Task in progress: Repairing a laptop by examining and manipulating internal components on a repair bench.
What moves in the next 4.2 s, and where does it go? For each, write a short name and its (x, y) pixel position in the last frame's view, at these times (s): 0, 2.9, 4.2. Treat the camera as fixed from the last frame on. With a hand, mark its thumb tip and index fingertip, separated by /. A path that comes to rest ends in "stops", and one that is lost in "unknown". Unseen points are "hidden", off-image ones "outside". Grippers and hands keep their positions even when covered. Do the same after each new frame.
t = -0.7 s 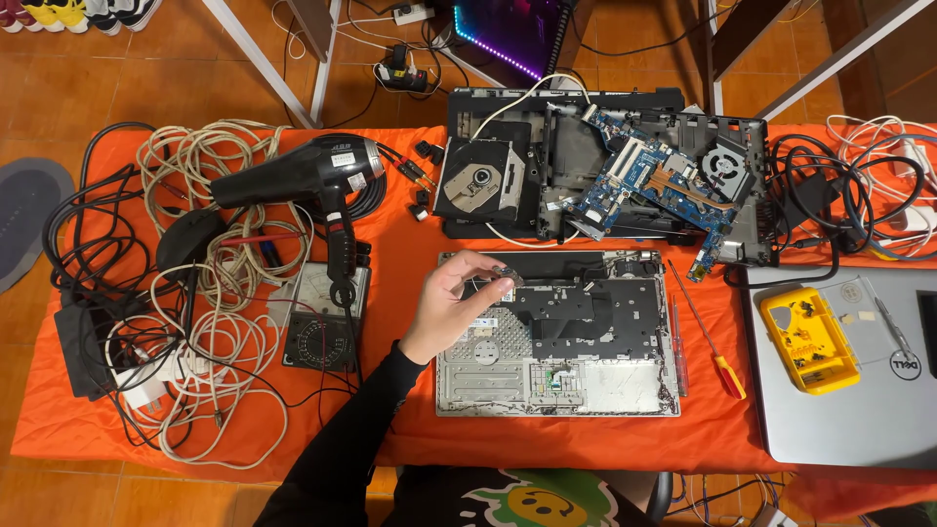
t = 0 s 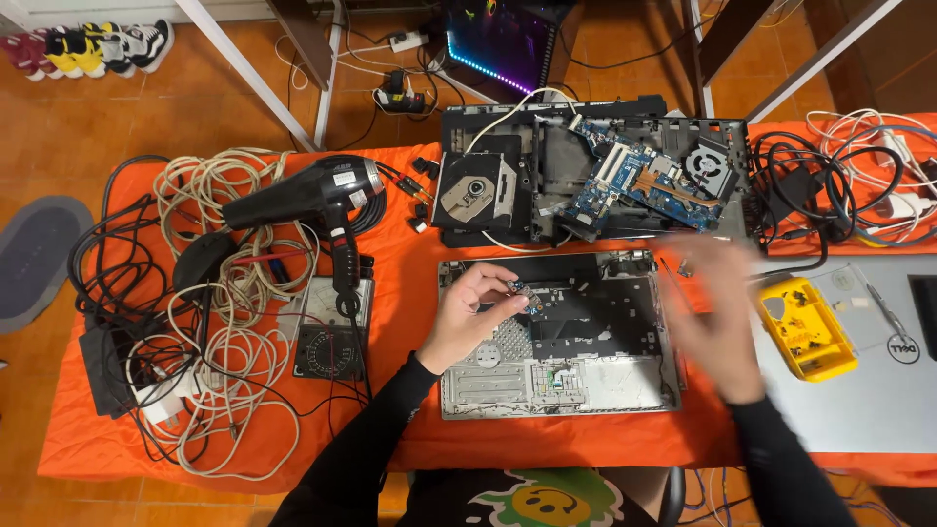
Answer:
small blue circuit board: (527, 300) (562, 300) (556, 305)
left hand: (521, 304)/(516, 285) outside (550, 343)/(555, 297)
right hand: (675, 273)/(683, 248) (554, 324)/(570, 270) (555, 336)/(563, 274)

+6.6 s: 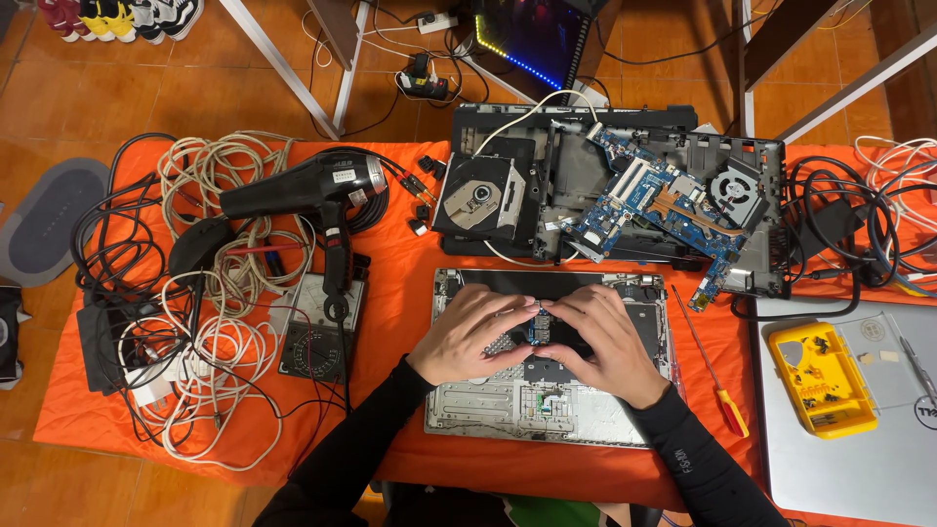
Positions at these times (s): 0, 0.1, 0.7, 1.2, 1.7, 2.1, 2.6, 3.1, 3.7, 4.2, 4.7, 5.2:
right hand: (539, 356)/(549, 305) (539, 357)/(549, 306) (539, 363)/(545, 312) (540, 363)/(546, 312) (541, 363)/(547, 311) (542, 361)/(545, 312) (543, 351)/(545, 311) (546, 341)/(549, 317) (552, 340)/(558, 329) stops

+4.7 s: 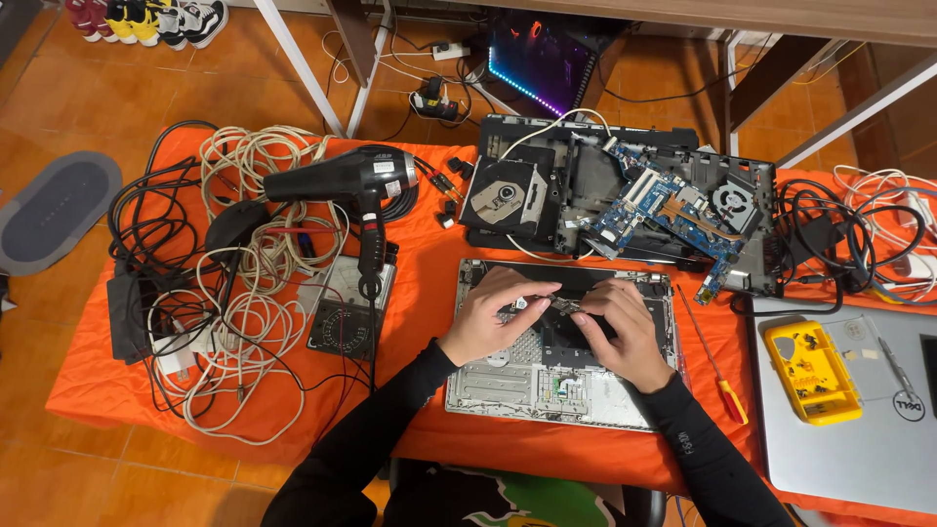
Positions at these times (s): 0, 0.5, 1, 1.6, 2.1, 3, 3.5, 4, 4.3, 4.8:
small blue circuit board: (561, 305) (560, 300) (531, 285) (464, 276) (467, 269) (559, 303) (552, 305) (458, 281) (435, 289) (504, 289)
left hand: (545, 304)/(556, 287) (538, 308)/(546, 285) (517, 274)/(518, 249) (467, 259)/(472, 240) (460, 252)/(470, 233) (544, 327)/(556, 286) (538, 322)/(548, 291) (461, 270)/(471, 244) (444, 305)/(448, 267) (497, 291)/(508, 270)
right hand: (572, 316)/(584, 309) (570, 317)/(578, 308) (565, 320)/(567, 309) (573, 293)/(573, 289) (570, 301)/(570, 297) (566, 311)/(576, 292) (567, 310)/(568, 298) (573, 299)/(578, 295) (575, 297)/(580, 294) (566, 305)/(571, 294)

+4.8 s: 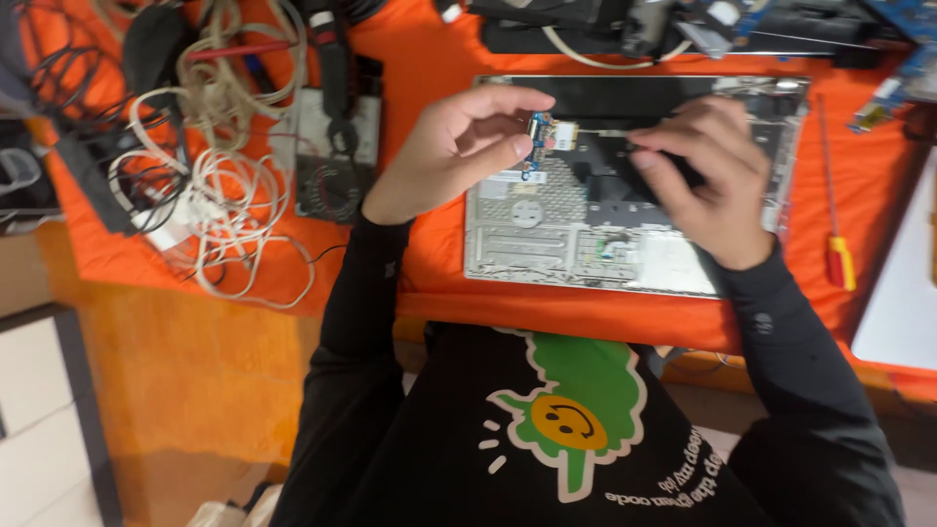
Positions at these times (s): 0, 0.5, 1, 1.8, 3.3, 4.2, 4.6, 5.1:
small blue circuit board: (536, 145) (594, 173) (590, 171) (585, 177) (488, 130) (478, 129) (477, 129) (476, 119)
left hand: (524, 151)/(544, 111) (581, 174)/(602, 126) (572, 172)/(589, 143) (572, 165)/(583, 119) (487, 119)/(497, 85) (480, 108)/(468, 78) (476, 115)/(466, 71) (496, 138)/(462, 81)
right hand: (633, 155)/(644, 139) (608, 189)/(627, 151) (608, 186)/(622, 150) (600, 201)/(610, 172) (610, 178)/(621, 168) stops

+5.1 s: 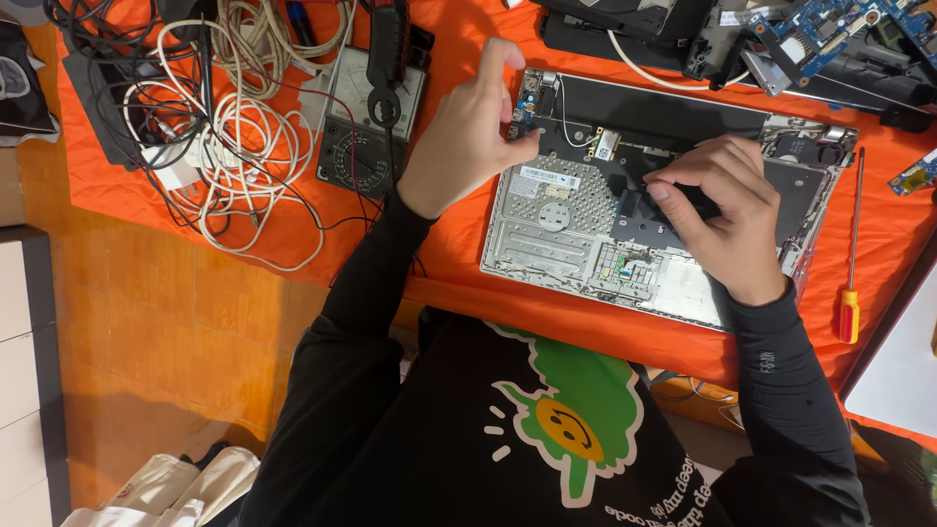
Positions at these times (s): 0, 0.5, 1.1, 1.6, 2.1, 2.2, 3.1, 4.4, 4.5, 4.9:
small blue circuit board: (524, 111) (526, 109) (526, 118) (525, 117) (523, 119) (524, 120) (576, 109) stops
screwdriver with yellow and red handle: (854, 258) (854, 258) (854, 258) (854, 258) (854, 258) (854, 258) (901, 221) outside outside outside
left hand: (540, 134)/(519, 69) (542, 133)/(521, 54) (529, 116)/(509, 58) (527, 115)/(508, 69) (529, 124)/(511, 74) (528, 122)/(510, 71) (565, 51)/(545, 14) outside outside outside
right hand: (650, 188)/(661, 186) (649, 188)/(660, 186) (646, 187)/(661, 185) (645, 186)/(659, 184) (644, 189)/(658, 186) (646, 188)/(659, 188) (899, 239)/(927, 227) outside outside outside

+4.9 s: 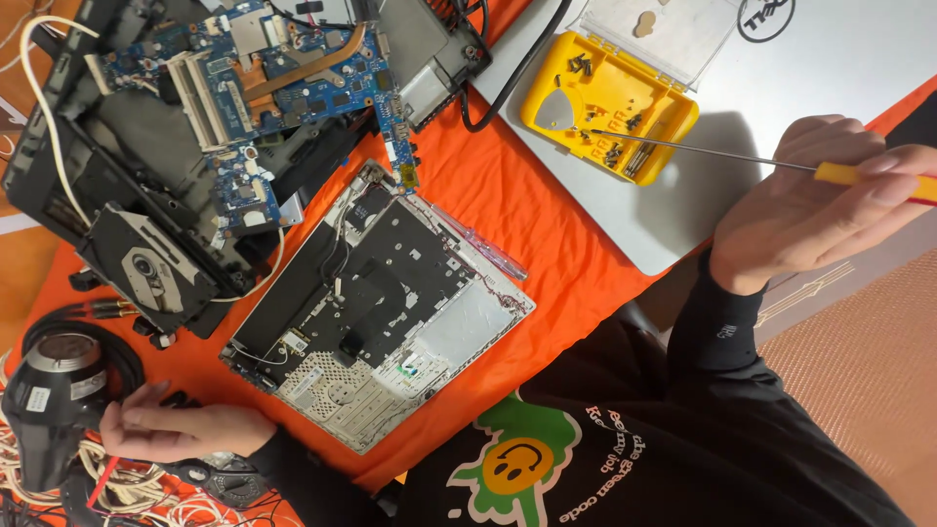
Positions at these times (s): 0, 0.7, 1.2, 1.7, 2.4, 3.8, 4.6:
screwdriver with yellow and red handle: (776, 162) (759, 157) (747, 155) (732, 159) (745, 167) (756, 127) (746, 89)
left hand: (123, 418)/(117, 402) (117, 417)/(112, 402) (105, 423)/(99, 409) (100, 424)/(95, 411) (107, 418)/(98, 403) (129, 407)/(116, 399) (139, 427)/(118, 423)
right hand: (892, 180)/(863, 167) (890, 167)/(847, 145) (870, 173)/(832, 140) (856, 172)/(817, 147) (871, 187)/(793, 190) (897, 137)/(853, 124) (867, 98)/(842, 87)

